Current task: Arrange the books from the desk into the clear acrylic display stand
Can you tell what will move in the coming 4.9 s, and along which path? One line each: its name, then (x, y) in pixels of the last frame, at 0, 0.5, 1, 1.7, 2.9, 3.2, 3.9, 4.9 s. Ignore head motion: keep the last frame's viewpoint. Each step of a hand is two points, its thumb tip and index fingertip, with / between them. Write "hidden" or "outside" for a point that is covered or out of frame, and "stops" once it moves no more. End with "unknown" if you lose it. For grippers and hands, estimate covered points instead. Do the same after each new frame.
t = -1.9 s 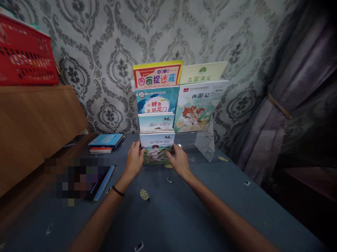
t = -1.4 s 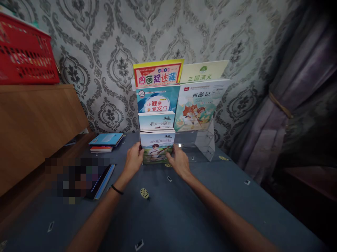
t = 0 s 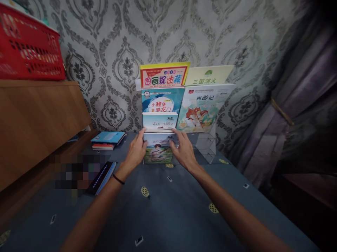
left hand: (145, 142)/(145, 128) (135, 149)/(138, 141) (137, 150)/(143, 143) (142, 154)/(147, 146) (144, 152)/(143, 138) (146, 148)/(144, 134) (133, 145)/(139, 141) (135, 143)/(140, 135)
right hand: (171, 141)/(170, 128) (173, 146)/(179, 132) (172, 160)/(178, 151) (166, 155)/(167, 149) (170, 151)/(173, 143) (168, 148)/(169, 141) (169, 152)/(172, 146) (179, 148)/(183, 142)

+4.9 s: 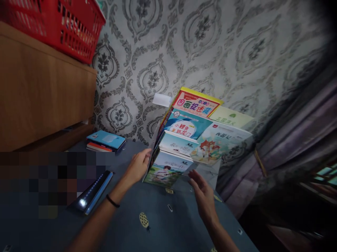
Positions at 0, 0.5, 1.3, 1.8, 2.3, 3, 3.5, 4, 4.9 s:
left hand: (147, 157)/(151, 150) (160, 142)/(162, 130) (159, 135)/(168, 129) (160, 136)/(169, 127) (155, 139)/(160, 129) (176, 129)/(168, 134) (174, 130)/(173, 133) (175, 129)/(172, 133) (175, 125)/(176, 127)
right hand: (190, 176)/(191, 169) (195, 157)/(197, 146) (186, 144)/(183, 134) (186, 145)/(183, 134) (188, 149)/(187, 135) (194, 140)/(187, 135) (196, 137)/(192, 140) (196, 138)/(193, 141) (193, 136)/(190, 136)

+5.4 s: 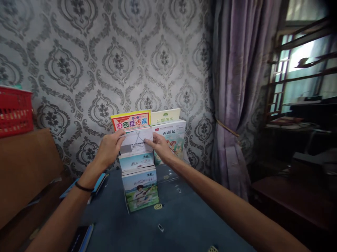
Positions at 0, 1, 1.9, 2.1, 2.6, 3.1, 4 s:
white booklet with grey crossing lines: (137, 141) (174, 128) (174, 138) (172, 139) (158, 134) (138, 144) (137, 145)
left hand: (124, 137)/(126, 139) (151, 138)/(149, 128) (157, 138)/(159, 139) (157, 139)/(159, 140) (142, 132)/(144, 133) (128, 142)/(127, 140) (128, 142)/(127, 141)
right hand: (144, 141)/(144, 139) (184, 136)/(180, 133) (182, 142)/(178, 139) (181, 142)/(177, 139) (171, 139)/(167, 138) (155, 150)/(152, 151) (152, 153)/(154, 161)

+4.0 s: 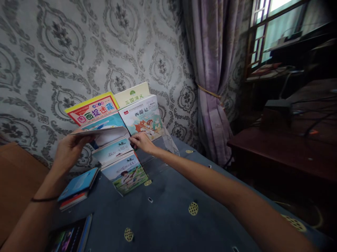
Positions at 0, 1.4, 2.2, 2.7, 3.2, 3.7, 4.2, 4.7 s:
left hand: (90, 136)/(93, 135) (99, 136)/(99, 136) (97, 136)/(96, 139) (100, 137)/(101, 140) (98, 146)/(93, 155) (97, 141)/(95, 149) (97, 144)/(89, 154) (97, 146)/(93, 155)
right hand: (129, 139)/(133, 146) (129, 133)/(130, 135) (126, 134)/(130, 138) (129, 136)/(132, 141) (125, 135)/(128, 139) (131, 136)/(132, 140) (130, 137)/(129, 141) (130, 138)/(128, 141)

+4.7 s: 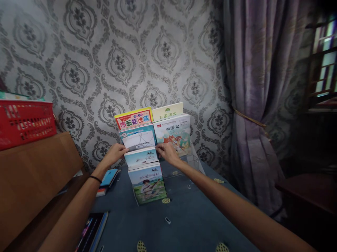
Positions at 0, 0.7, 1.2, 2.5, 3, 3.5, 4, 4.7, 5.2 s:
left hand: (129, 149)/(124, 156) (128, 149)/(125, 155) (127, 151)/(125, 156) (124, 152)/(126, 156) (123, 145)/(125, 148) (123, 143)/(124, 149) (123, 137)/(121, 144) (122, 149)/(123, 149) (120, 143)/(122, 133)
right hand: (157, 149)/(154, 152) (156, 149)/(153, 152) (156, 150)/(153, 154) (156, 153)/(154, 156) (151, 142)/(153, 147) (151, 142)/(153, 146) (144, 138)/(143, 133) (145, 141)/(144, 137) (146, 136)/(146, 126)

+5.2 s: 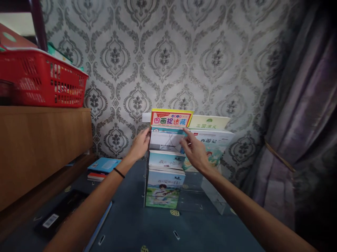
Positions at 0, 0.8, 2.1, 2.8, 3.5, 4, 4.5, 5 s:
black book with colorful pictures and barcode: (68, 217) (68, 217) (68, 217) (68, 217) (68, 217) (68, 217) (66, 225) (69, 229)
left hand: (147, 137)/(152, 128) (149, 139)/(155, 129) (145, 152)/(152, 142) (76, 183)/(80, 176) (115, 176)/(114, 167) (114, 177)/(113, 172) (86, 207)/(87, 194) (89, 251)/(91, 219)
right hand: (181, 140)/(181, 129) (179, 135)/(176, 129) (175, 134)/(172, 128) (151, 207)/(147, 193) (127, 244)/(120, 244) (128, 243)/(120, 246) (127, 246)/(119, 248) (101, 250)/(97, 229)

